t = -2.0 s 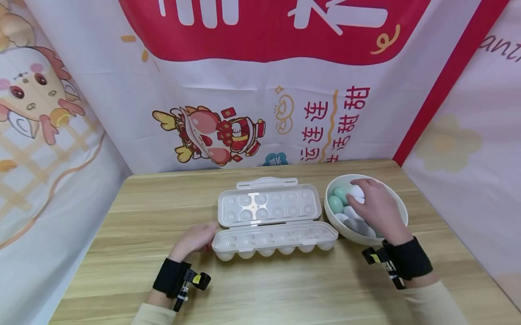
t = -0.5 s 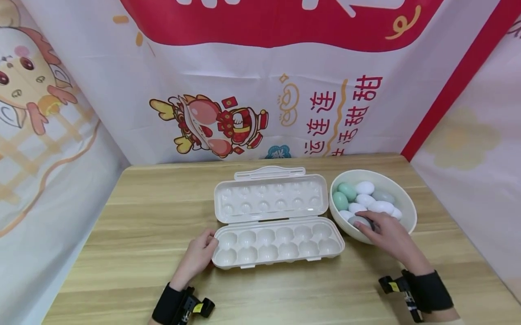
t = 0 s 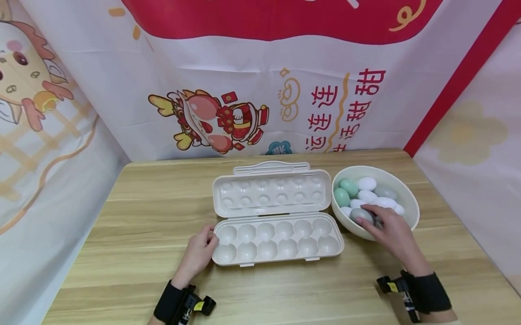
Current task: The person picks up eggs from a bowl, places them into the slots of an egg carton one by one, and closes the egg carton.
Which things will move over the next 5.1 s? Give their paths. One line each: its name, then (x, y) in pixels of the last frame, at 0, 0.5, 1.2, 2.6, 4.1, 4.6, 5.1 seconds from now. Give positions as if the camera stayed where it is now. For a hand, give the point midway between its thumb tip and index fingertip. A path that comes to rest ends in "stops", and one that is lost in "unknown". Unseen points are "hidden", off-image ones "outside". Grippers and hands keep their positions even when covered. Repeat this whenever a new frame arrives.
gray egg: (361, 217) (362, 214) (366, 209) (325, 207) (225, 224) (223, 231) (223, 232)
right hand: (354, 212) (356, 211) (362, 207) (321, 206) (217, 223) (217, 229) (218, 231)

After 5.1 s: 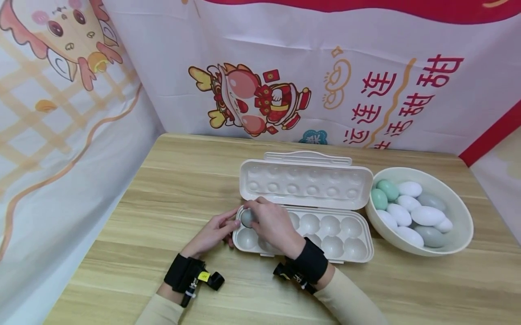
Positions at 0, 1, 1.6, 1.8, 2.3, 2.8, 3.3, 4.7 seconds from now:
right hand: (244, 215) (274, 199) (301, 197) (311, 196) (347, 192) (373, 194) (402, 193) (422, 207)

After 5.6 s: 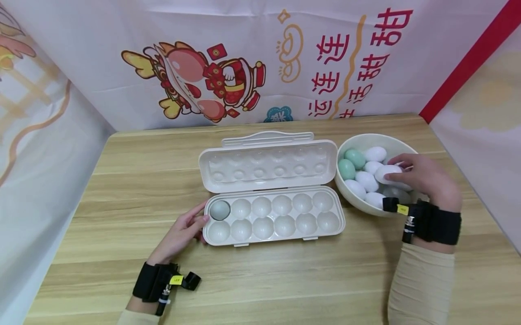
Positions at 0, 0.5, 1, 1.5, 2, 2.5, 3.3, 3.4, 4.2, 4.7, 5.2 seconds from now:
white egg: (388, 174) (382, 171) (375, 171) (366, 176) (351, 174) (333, 175) (303, 181) (300, 182) (275, 191) (253, 195) (233, 204)
right hand: (380, 172) (374, 169) (368, 170) (359, 172) (346, 172) (328, 175) (299, 179) (297, 181) (272, 191) (250, 196) (231, 205)

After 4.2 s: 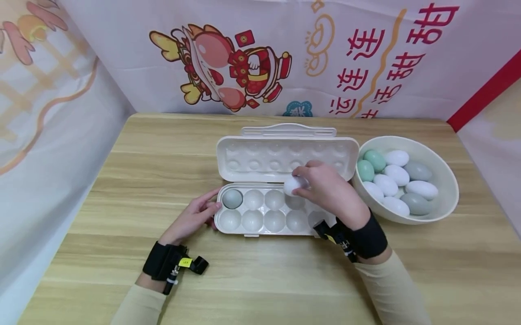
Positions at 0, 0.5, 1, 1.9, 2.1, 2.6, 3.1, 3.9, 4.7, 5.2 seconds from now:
white egg: (294, 186) (271, 188) (250, 195) (251, 199) stops
right hand: (289, 185) (266, 189) (246, 196) (248, 198) (247, 199) (249, 199) (248, 199) (256, 185) (276, 171) (290, 163)

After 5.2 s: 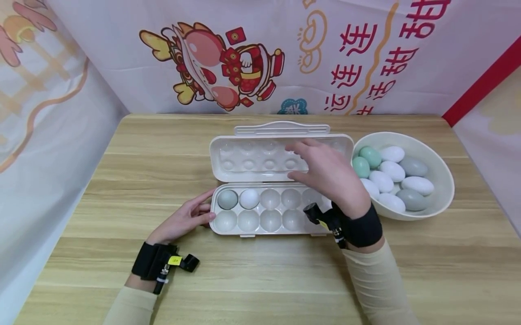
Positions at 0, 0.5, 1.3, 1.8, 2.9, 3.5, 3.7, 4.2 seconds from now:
right hand: (284, 162) (304, 159) (348, 161) (363, 161) (354, 162) (350, 166) stops

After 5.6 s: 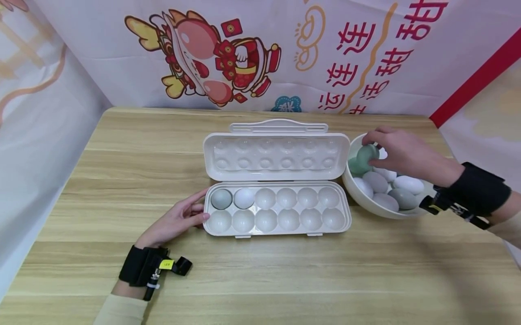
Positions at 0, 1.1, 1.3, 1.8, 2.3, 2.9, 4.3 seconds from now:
mint green egg: (368, 155) (345, 168) (339, 172) (318, 181) (301, 187) (277, 194) (264, 203)
right hand: (361, 157) (341, 173) (334, 177) (313, 185) (295, 189) (273, 197) (261, 197)

